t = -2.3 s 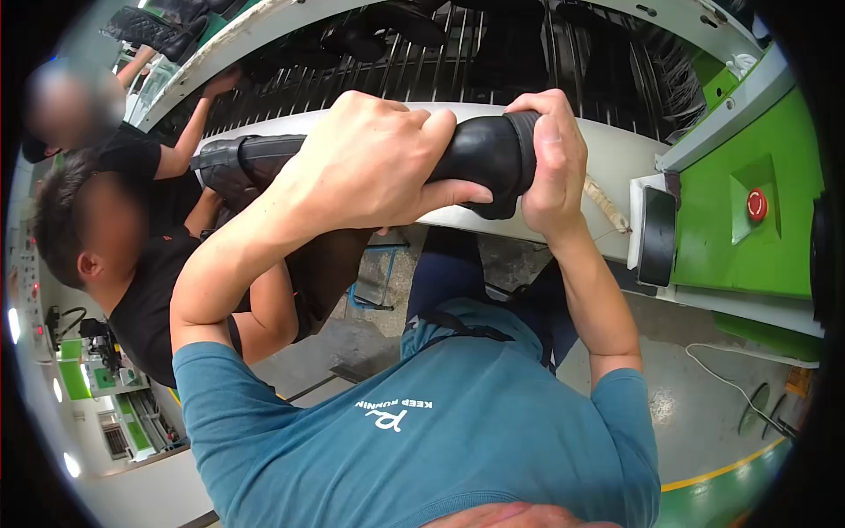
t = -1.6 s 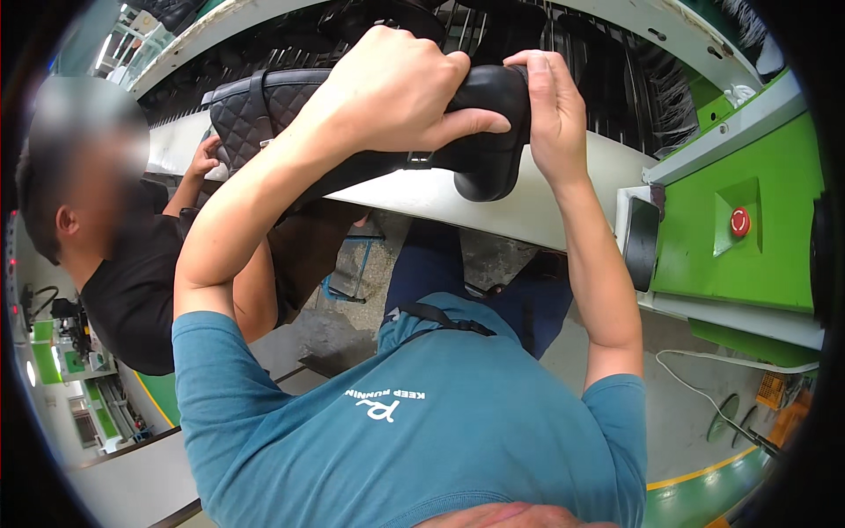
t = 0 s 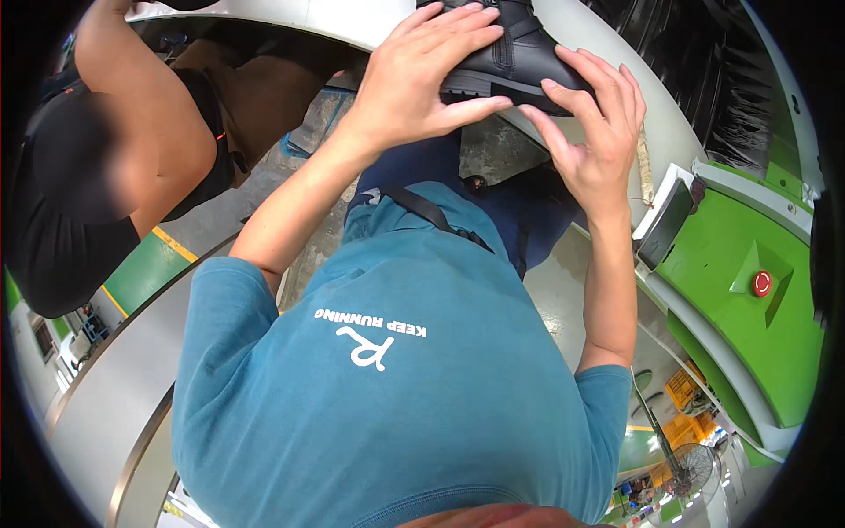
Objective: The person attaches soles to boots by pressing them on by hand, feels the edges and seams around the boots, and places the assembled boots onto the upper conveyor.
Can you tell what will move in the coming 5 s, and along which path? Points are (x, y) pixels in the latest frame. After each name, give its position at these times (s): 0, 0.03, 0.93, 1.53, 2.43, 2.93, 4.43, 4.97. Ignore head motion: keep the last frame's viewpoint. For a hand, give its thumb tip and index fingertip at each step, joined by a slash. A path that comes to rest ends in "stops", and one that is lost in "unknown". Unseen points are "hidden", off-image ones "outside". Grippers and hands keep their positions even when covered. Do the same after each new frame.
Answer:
black buckled quilted boot: (508, 40) (507, 40) (533, 25) (458, 14) (467, 7) (477, 14) (590, 42) (594, 31)
left hand: (494, 97)/(499, 32) (501, 97)/(504, 32) (528, 113)/(527, 10) (385, 87)/(328, 37) (448, 71)/(420, 24) (439, 77)/(414, 53) (474, 108)/(466, 38) (452, 91)/(457, 25)
right hand: (535, 108)/(550, 85) (533, 106)/(549, 86) (594, 108)/outside (481, 100)/(493, 49) (486, 76)/(484, 46) (494, 42)/outside (610, 87)/(660, 67) (608, 84)/(639, 59)

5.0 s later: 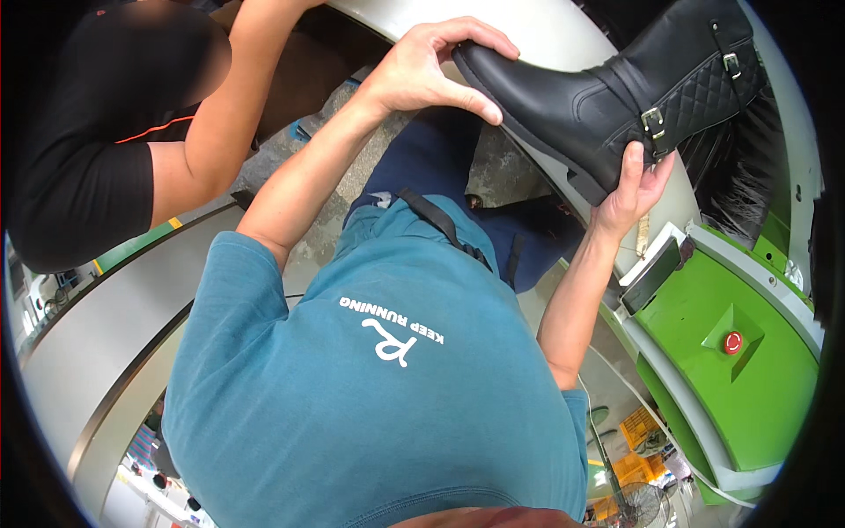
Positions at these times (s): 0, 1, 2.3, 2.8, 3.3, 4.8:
black buckled quilted boot: (634, 95) (409, 45) hidden hidden hidden hidden
left hand: (492, 119)/(513, 58) (483, 144)/(481, 119) unknown
right hand: (631, 143)/(663, 125) (590, 211)/(596, 141) (577, 141)/(602, 128) (578, 144)/(596, 132) (578, 141)/(590, 132) (747, 242)/(683, 189)

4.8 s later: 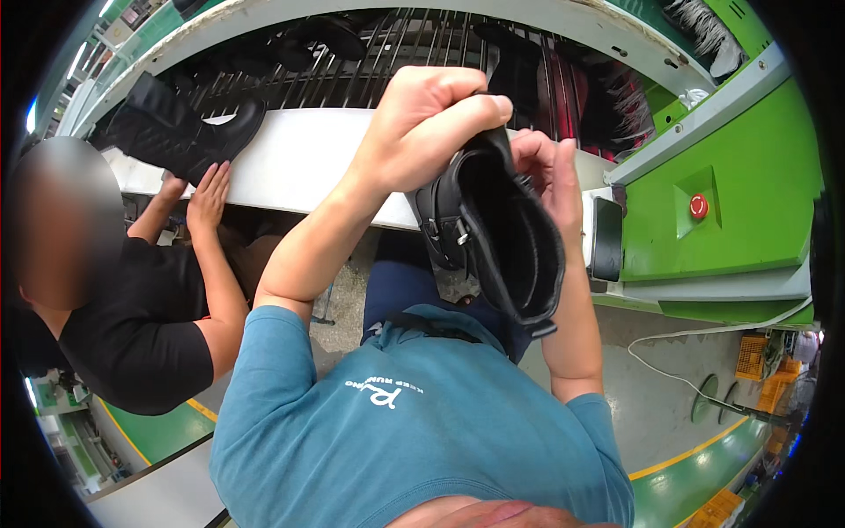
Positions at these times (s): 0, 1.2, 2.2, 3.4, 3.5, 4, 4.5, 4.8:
black buckled quilted boot: (482, 218) (475, 224) (496, 273) (483, 243) (485, 240) (498, 230) (499, 238) (502, 227)
black rubber sole: hidden hidden hidden hidden hidden (684, 23) (659, 13) outside
left hand: (499, 106)/(473, 132) (443, 66)/(450, 134) (516, 178)/(501, 206) (505, 125)/(486, 81) (510, 116)/(493, 72) (651, 25)/(640, 5) outside outside
right hand: (570, 140)/(507, 167) (491, 143)/(479, 176) (462, 166)/(467, 142) (499, 170)/(478, 143) (504, 168)/(471, 152) (531, 163)/(491, 161) (522, 168)/(491, 178) (534, 168)/(487, 166)

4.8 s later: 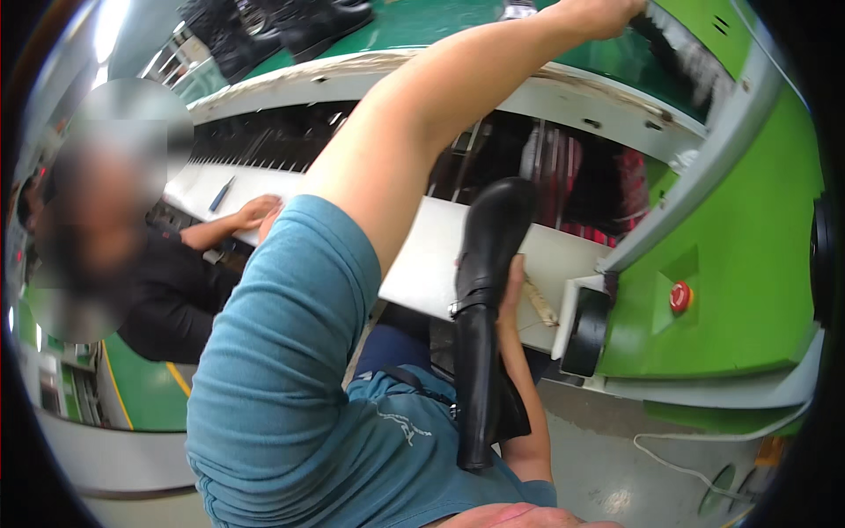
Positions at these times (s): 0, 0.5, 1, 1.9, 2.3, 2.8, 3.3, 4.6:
black buckled quilted boot: (483, 310) (494, 318) (498, 344) (504, 336) (507, 333) (511, 327) (495, 318) (287, 171)
black rubber sole: (656, 37) (423, 115) (423, 227) (411, 229) (406, 227) (375, 228) (378, 229) (294, 279)
left hand: (620, 11)/(624, 8) (383, 33)/(410, 30) (411, 171)/(432, 161) (410, 179)/(415, 173) (402, 179)/(404, 173) (377, 180)/(378, 175) (376, 189)/(371, 181) (298, 238)/(291, 211)
right hand: (520, 254)/(478, 249) (545, 241)/(492, 230) (546, 253)/(493, 254) (546, 252)/(486, 260) (551, 250)/(487, 259) (545, 246)/(485, 261) (536, 304)/(476, 318) (318, 223)/(328, 185)

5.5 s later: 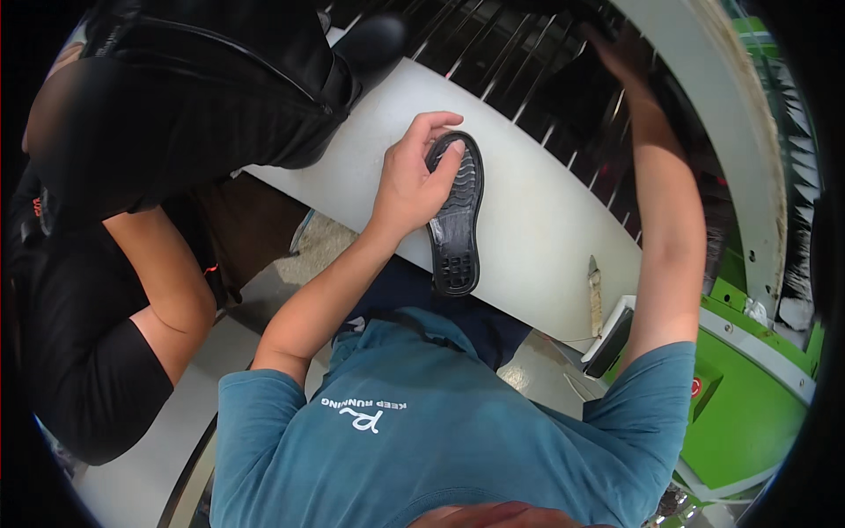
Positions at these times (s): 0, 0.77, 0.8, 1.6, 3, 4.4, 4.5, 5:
black rubber sole: (456, 214) (445, 206) (446, 206) (469, 239) stops
black buckled quilted boot: (601, 33) (591, 199) (587, 220) (598, 327) (542, 344) (507, 336) (508, 337) (507, 316)
left hand: (458, 146)/(456, 122) (447, 130)/(450, 116) (448, 129)/(450, 116) (581, 371)/(640, 352) (524, 474)/(556, 454) (600, 285)/(613, 266) (603, 283)/(612, 263) (615, 235)/(611, 210)
right hand: (586, 29)/(625, 17) (593, 147)/(595, 123) (592, 172)/(594, 136) (650, 349)/(618, 301) (565, 221)/(552, 208) (542, 264)/(574, 230) (541, 262)/(574, 228) (563, 270)/(545, 228)

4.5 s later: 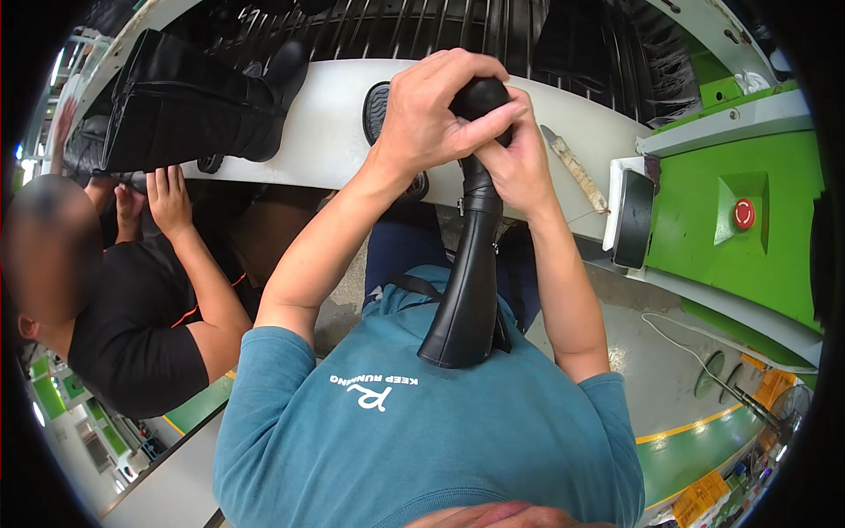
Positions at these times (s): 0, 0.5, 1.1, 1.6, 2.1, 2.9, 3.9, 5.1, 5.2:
black rubber sole: (380, 129) (380, 129) (399, 141) (434, 133) (413, 99) (414, 104) (417, 116) (441, 158) (442, 163)
black buckled quilted boot: (478, 224) (480, 213) (528, 233) (531, 262) (490, 272) (485, 278) (487, 285) (485, 288) (485, 294)
left hand: (516, 108)/(503, 81) (511, 69)/(490, 51) (395, 86)/(377, 79) (433, 57)/(452, 44) (456, 119)/(458, 66) (471, 134)/(460, 79) (472, 146)/(456, 88) (405, 186)/(386, 113) (422, 219)/(398, 124)
right hand: (460, 129)/(485, 93) (495, 132)/(475, 115) (531, 130)/(472, 141) (549, 159)/(484, 159) (506, 169)/(457, 171) (502, 172)/(453, 174) (512, 180)/(443, 189) (491, 227)/(507, 179) (495, 230)/(504, 182)

